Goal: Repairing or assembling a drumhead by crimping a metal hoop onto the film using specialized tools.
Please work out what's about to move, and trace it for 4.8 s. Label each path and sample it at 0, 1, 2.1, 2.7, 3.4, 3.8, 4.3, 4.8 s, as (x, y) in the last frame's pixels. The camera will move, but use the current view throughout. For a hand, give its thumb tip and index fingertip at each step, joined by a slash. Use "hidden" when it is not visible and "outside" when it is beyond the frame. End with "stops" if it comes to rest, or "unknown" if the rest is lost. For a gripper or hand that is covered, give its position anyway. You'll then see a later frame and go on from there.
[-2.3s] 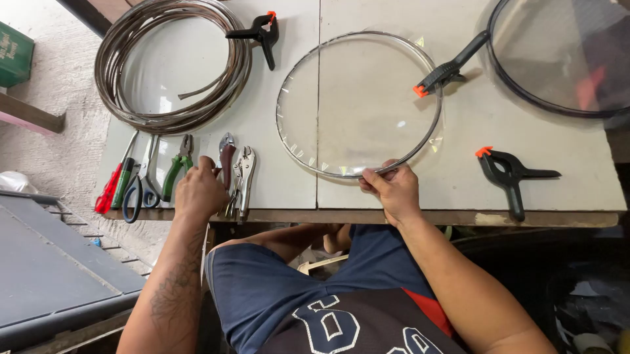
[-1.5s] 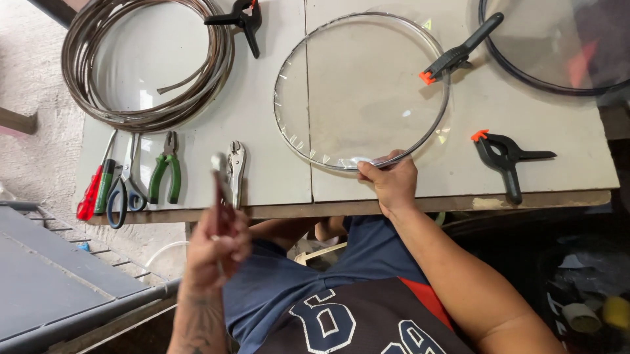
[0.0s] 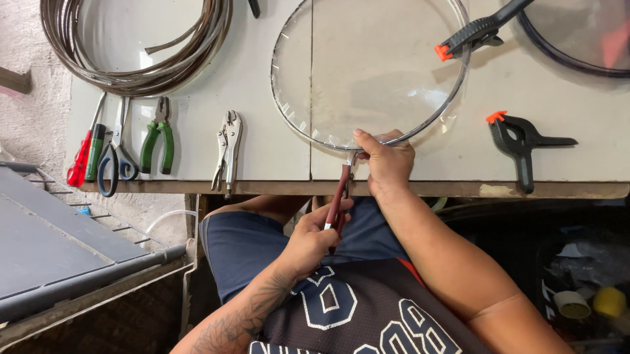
red-handled slip-joint pliers: (343, 187) (342, 186) (204, 149) (197, 139) stops
silver locking pliers: (228, 150) (228, 150) (228, 150) (228, 150) (234, 171) (258, 193) (267, 210) (268, 212)
left hand: (342, 241)/(355, 206) (342, 231)/(352, 212) (221, 187)/(209, 177) (221, 172)/(209, 159) (257, 193)/(257, 199) (254, 212)/(266, 212) (282, 236)/(292, 207) (258, 269)/(290, 204)
right hand: (352, 132)/(374, 143) (352, 130)/(371, 147) (354, 142)/(364, 151) (355, 141)/(363, 148) (351, 149)/(367, 147) (354, 148)/(374, 145) (347, 148)/(372, 147) (347, 145)/(369, 154)

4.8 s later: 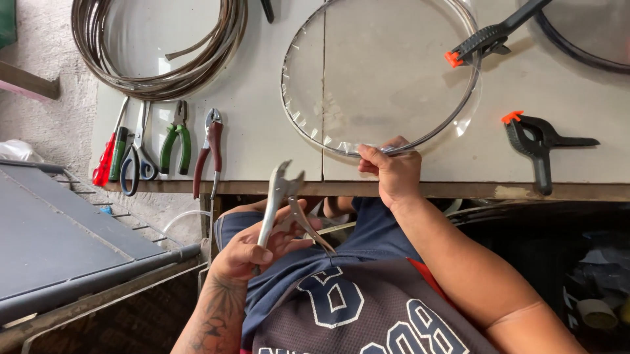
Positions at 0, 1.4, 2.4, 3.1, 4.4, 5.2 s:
silver locking pliers: (281, 208) (355, 194) (357, 194) (347, 197) (344, 198) (340, 198)
metal hoop with clear drumhead film: (381, 70) (377, 72) (372, 72) (370, 77) stops
black spring clamp with orange tips: (489, 39) (485, 39) (480, 43) (477, 52) stops
left hand: (271, 265)/(302, 202) (359, 241)/(356, 181) (365, 239)/(354, 185) (351, 243)/(347, 186) (347, 244)/(352, 232) (350, 239)/(350, 236)
right hand: (359, 146)/(381, 154) (357, 138)/(375, 155) (359, 138)/(374, 154) (351, 152)/(360, 167) (361, 153)/(362, 167) (363, 203)/(368, 189)

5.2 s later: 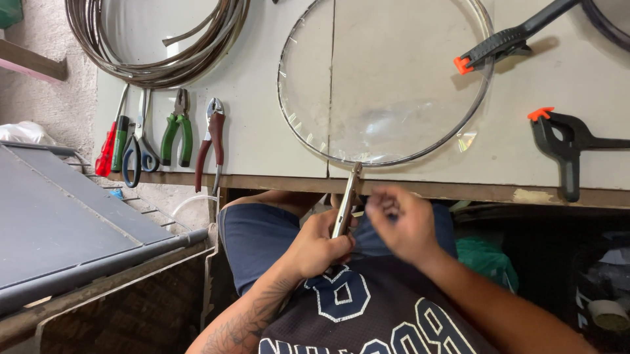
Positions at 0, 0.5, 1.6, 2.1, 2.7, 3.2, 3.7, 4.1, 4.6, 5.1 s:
red-handled slip-joint pliers: (214, 135) (214, 135) (289, 213) (302, 223) (321, 219) (315, 221) (307, 218) (320, 214) (315, 218) (323, 215)
silver locking pliers: (345, 206) (357, 208) (346, 229) (353, 230) (360, 244) (357, 241) (353, 235) (348, 234) (347, 230) (345, 228)
metal hoop with clear drumhead film: (385, 75) (388, 80) (385, 100) (396, 100) (402, 112) (404, 110) (403, 106) stops
black spring clamp with orange tips: (505, 43) (519, 47) (513, 80) (526, 84) (536, 95) (534, 95) (531, 100) stops
left hand: (355, 246)/(355, 241) (365, 217)/(342, 246) (304, 228)/(305, 233) (298, 253)/(316, 235) (322, 242)/(344, 221) (312, 246)/(324, 242) (301, 254)/(304, 254) (318, 239)/(340, 226) (311, 247)/(315, 249) (324, 235)/(343, 224)
right hand: (370, 207)/(376, 192) (340, 270)/(321, 270) (317, 297)/(319, 302) (326, 294)/(331, 298) (343, 321)/(338, 329) (338, 313)/(334, 324) (330, 304)/(328, 313) (322, 303)/(323, 312) (322, 298)/(322, 303) (313, 298)/(318, 299)

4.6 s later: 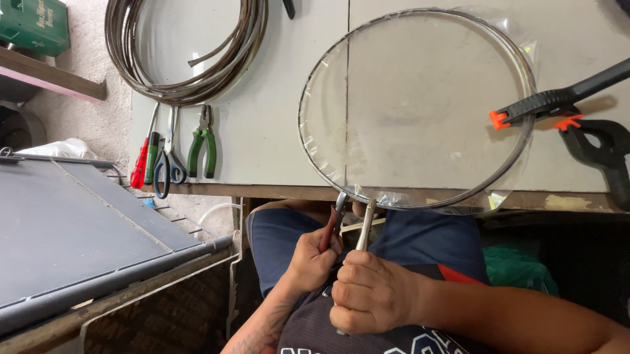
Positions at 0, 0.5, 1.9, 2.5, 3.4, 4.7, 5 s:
red-handled slip-joint pliers: (333, 224) (341, 221) (344, 223) (329, 220) (320, 215) (330, 216) (321, 213)
silver locking pliers: (363, 237) (361, 235) (359, 231) (365, 233) (367, 234) (386, 244) (387, 252)
metal hoop with clear drumhead film: (416, 108) (414, 108) (411, 104) (420, 103) (425, 104) (433, 113) (428, 117)
black spring clamp with orange tips: (552, 101) (553, 100) (546, 100) (550, 98) (556, 100) (575, 102) (571, 102)
left hand: (330, 253)/(333, 255) (342, 241)/(362, 230) (357, 243)/(344, 251) (322, 255)/(340, 242) (312, 248)/(326, 245) (332, 246)/(337, 248) (326, 244)/(338, 241)
right hand: (339, 305)/(339, 310) (330, 305)/(335, 306) (334, 289)/(336, 300) (344, 291)/(346, 301) (350, 292)/(350, 304) (365, 323)/(368, 336) (367, 330)/(374, 341)

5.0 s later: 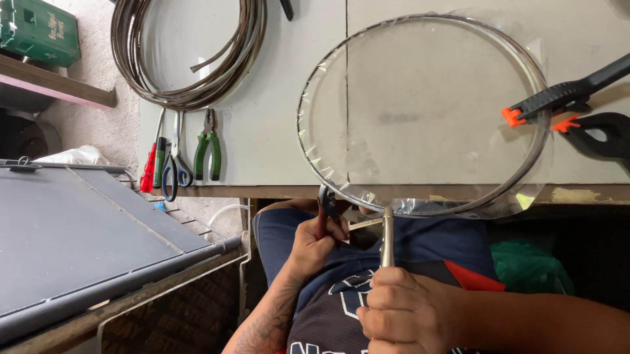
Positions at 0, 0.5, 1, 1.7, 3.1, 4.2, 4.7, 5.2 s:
red-handled slip-joint pliers: (325, 213) (323, 216) (330, 222) (337, 222) (315, 212) (323, 208) (331, 214) (336, 213)
silver locking pliers: (387, 250) (398, 255) (388, 251) (382, 244) (365, 217) stops
metal hoop with clear drumhead film: (423, 115) (420, 121) (418, 118) (413, 115) (412, 91) stops
black spring clamp with orange tips: (566, 94) (562, 90) (558, 91) (555, 90) (535, 74) stops
left hand: (331, 244)/(342, 241) (328, 245)/(344, 237) (336, 246)/(353, 236) (341, 245)/(346, 249) (309, 245)/(322, 240) (316, 241)/(317, 244) (323, 246)/(322, 246) (325, 247)/(340, 244)
right hand: (368, 327)/(375, 338) (374, 326)/(388, 331) (362, 329)/(374, 333) (356, 313)/(377, 336) (344, 277)/(352, 283) (344, 271)/(352, 281) stops

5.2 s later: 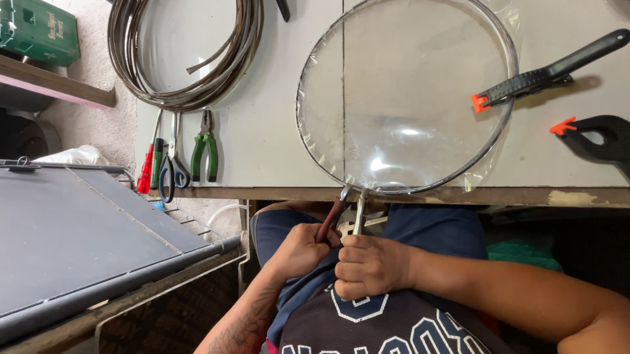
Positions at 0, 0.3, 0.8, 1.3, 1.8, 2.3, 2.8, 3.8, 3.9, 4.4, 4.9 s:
red-handled slip-joint pliers: (333, 215) (333, 216) (337, 218) (338, 217) (338, 218) (325, 223) (329, 225) (316, 216) (316, 217) (314, 215) (305, 213)
silver locking pliers: (359, 220) (359, 221) (359, 222) (358, 222) (359, 223) (373, 253) (376, 259) (389, 266) (388, 266) (388, 264) (397, 269)
metal hoop with clear drumhead film: (407, 92) (407, 93) (405, 93) (405, 92) (405, 92) (403, 118) (406, 123) (413, 129) stops
black spring clamp with orange tips: (534, 81) (534, 81) (532, 81) (533, 81) (532, 82) (541, 88) (546, 94) (552, 97) (553, 96) stops
left hand: (322, 249)/(337, 246) (325, 246)/(323, 249) (330, 251)/(340, 250) (328, 253)/(338, 253) (329, 252)/(326, 253) (327, 245)/(330, 241) (335, 242)/(347, 230) (321, 235)/(335, 218) (317, 240)/(333, 225) (316, 236)/(330, 226) (307, 236)/(321, 225)
right hand: (337, 275)/(345, 283) (339, 276)/(346, 282) (338, 277)/(345, 283) (337, 274)/(344, 283) (338, 275)/(345, 283) (357, 343)/(366, 340) (354, 342)/(379, 348) (375, 344)/(376, 343) (377, 346)/(374, 342) (368, 345)/(388, 348) (386, 346)/(389, 347)

